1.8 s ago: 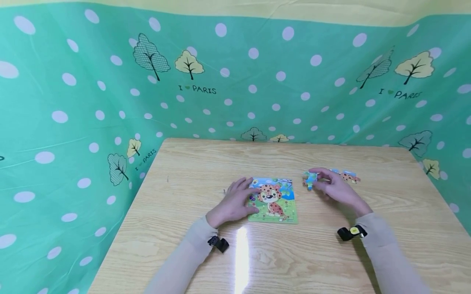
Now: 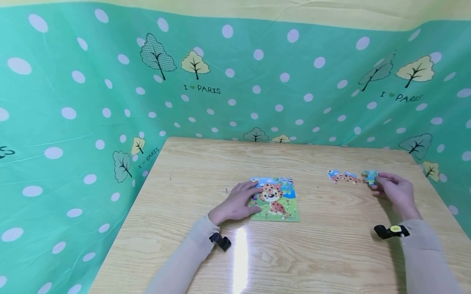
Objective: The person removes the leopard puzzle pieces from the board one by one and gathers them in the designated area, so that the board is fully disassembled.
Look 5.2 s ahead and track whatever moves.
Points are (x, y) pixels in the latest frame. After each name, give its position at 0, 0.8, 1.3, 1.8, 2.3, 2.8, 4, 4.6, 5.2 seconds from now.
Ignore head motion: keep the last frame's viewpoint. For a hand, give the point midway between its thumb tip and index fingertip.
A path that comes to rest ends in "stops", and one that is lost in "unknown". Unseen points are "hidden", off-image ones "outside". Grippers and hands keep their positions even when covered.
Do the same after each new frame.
right hand: (376, 177) (374, 180) (370, 179) (348, 177) (334, 178) (322, 183) (283, 188) (263, 197) (261, 199)

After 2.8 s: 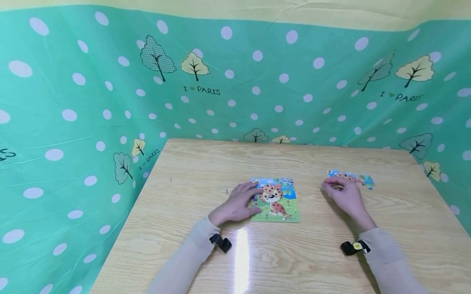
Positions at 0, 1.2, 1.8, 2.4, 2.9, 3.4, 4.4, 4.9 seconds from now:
right hand: (323, 184) (283, 188) (263, 198) stops

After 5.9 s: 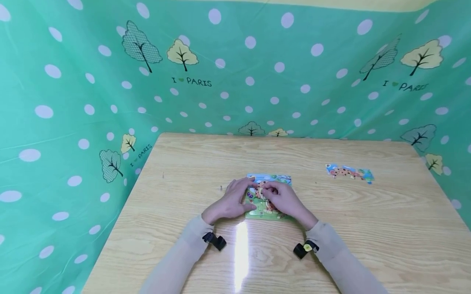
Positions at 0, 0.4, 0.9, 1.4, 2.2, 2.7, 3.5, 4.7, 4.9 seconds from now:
puzzle edge piece with leopard cheek: (256, 193) (256, 192) (257, 192) (257, 191) (279, 188) (290, 187) (319, 187) (334, 184) (334, 183)
right hand: (260, 192) (260, 190) (260, 190) (259, 190) (282, 184) (295, 183) (326, 181) (338, 185) (339, 184)

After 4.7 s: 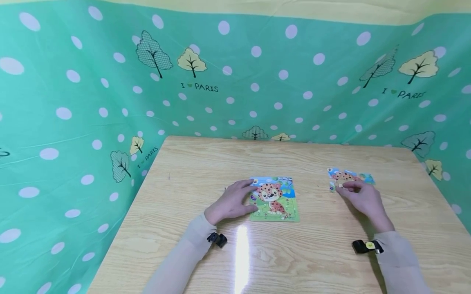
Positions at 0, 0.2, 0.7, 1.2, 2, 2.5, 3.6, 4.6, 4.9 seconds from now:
right hand: (340, 188) (340, 187) (341, 186) (329, 183) (304, 189) (287, 191) (268, 196) (269, 194) (273, 190)

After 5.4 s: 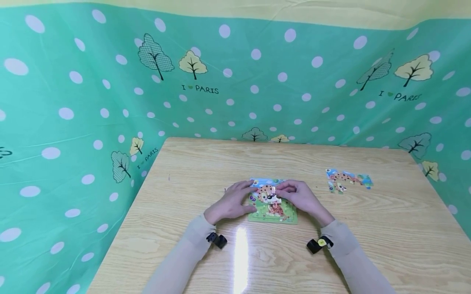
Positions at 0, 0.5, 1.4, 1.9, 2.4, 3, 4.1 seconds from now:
puzzle piece with leopard nose: (272, 196) (279, 197) (294, 195) (306, 195) (316, 194) (331, 195) (353, 194)
right hand: (274, 192) (278, 190) (297, 189) (308, 188) (319, 187) (335, 187) (359, 186)

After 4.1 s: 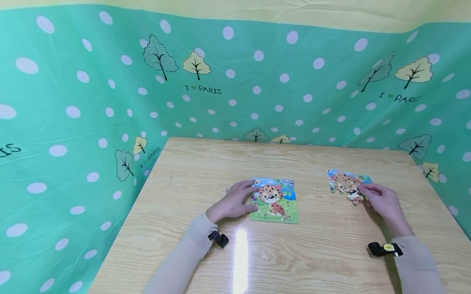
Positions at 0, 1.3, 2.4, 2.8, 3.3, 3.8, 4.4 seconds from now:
right hand: (360, 187) (363, 186) (333, 187) (329, 187) (320, 189) (312, 189) (301, 190)

